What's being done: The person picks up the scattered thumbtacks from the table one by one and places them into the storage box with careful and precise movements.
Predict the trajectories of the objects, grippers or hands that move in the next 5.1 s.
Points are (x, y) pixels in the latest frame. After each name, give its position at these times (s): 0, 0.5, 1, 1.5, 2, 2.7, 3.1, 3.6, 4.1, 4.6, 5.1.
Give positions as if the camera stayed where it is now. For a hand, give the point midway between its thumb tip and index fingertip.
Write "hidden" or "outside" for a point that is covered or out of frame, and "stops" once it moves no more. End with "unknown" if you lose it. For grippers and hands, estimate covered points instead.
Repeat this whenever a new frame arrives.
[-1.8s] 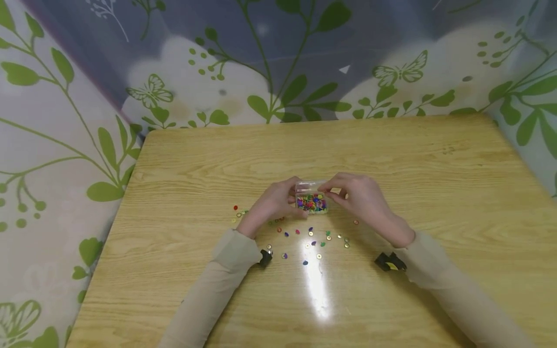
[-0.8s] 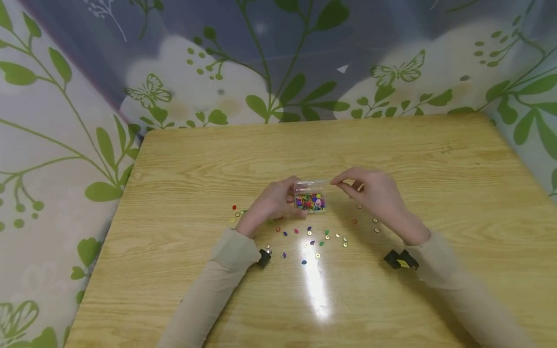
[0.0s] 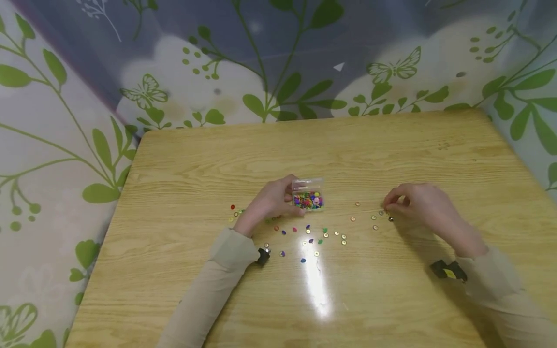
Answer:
pink thumbtack: (385, 208) (384, 207) (371, 191) (336, 200) (312, 191) hidden hidden hidden hidden hidden hidden
dark thumbtack: (391, 218) (391, 218) (391, 218) (391, 218) (391, 218) (391, 218) (391, 218) (391, 218) (388, 219) (394, 218) (383, 197)
right hand: (380, 206) (378, 204) (366, 192) (334, 197) (313, 192) (315, 191) (340, 183) (380, 204) (380, 219) (385, 217) (377, 198)

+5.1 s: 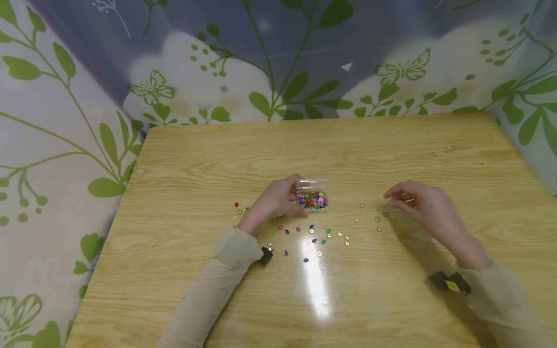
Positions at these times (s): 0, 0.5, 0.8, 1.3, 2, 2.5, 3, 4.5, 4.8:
dark thumbtack: (388, 199) (349, 197) (329, 193) (316, 194) hidden hidden hidden hidden hidden
yellow thumbtack: (392, 215) (392, 215) (392, 215) (392, 215) (392, 215) (391, 214) (386, 201) (322, 194) hidden
right hand: (383, 199) (345, 196) (327, 192) (319, 192) (368, 188) (384, 215) (380, 202) (321, 194) (326, 192)

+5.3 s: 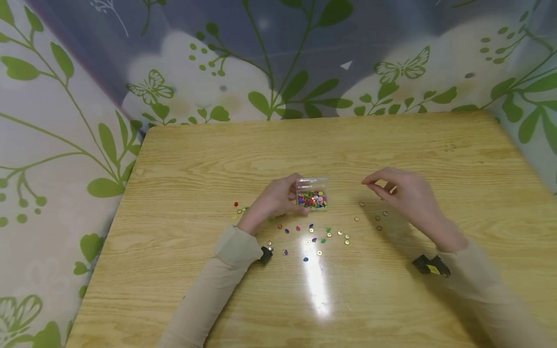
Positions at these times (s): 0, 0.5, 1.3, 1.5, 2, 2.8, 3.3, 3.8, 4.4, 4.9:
silvery thumbtack: (385, 213) (385, 213) (377, 204) (370, 200) (344, 199) (321, 191) hidden hidden hidden hidden
green thumbtack: (378, 217) (378, 217) (378, 217) (378, 217) (378, 217) (378, 217) (378, 217) (378, 217) (376, 208) (358, 201)
right hand: (362, 186) (379, 209) (375, 202) (368, 200) (343, 198) (322, 191) (348, 186) (370, 209) (372, 209) (356, 202)

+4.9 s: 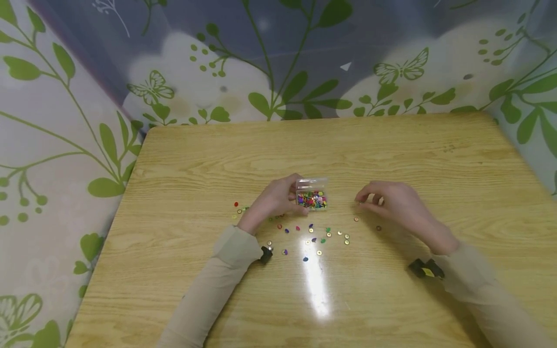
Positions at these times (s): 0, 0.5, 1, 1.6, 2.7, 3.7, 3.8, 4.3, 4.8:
green thumbtack: (358, 201) (331, 194) (320, 188) hidden hidden hidden hidden hidden hidden
brass thumbtack: (379, 228) (379, 228) (379, 228) (379, 228) (378, 228) (351, 207) (344, 206) (318, 196) (311, 190)
right hand: (355, 202) (331, 195) (321, 189) (323, 189) (373, 228) (349, 208) (343, 207) (317, 196) (307, 187)

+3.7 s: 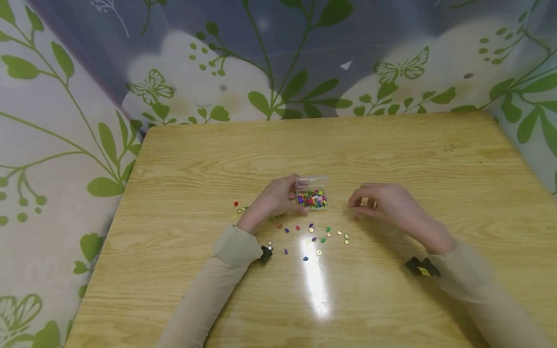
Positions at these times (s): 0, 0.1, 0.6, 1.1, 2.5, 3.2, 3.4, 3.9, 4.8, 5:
brass thumbtack: (351, 207) (344, 206) (318, 195) (311, 189) hidden hidden hidden hidden hidden hidden
brass thumbtack: hidden hidden hidden hidden (360, 203) (344, 197) (337, 196) (322, 188) hidden hidden
right hand: (349, 207) (343, 206) (317, 196) (307, 187) (356, 202) (344, 196) (336, 194) (321, 189) (348, 209) (351, 216)

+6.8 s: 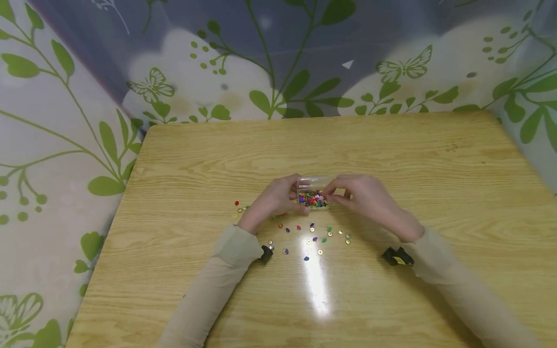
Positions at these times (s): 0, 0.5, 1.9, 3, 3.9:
gold thumbtack: (348, 236) (348, 236) (331, 200) hidden hidden
right hand: (325, 196) (342, 215) (329, 199) (333, 205) (341, 232)

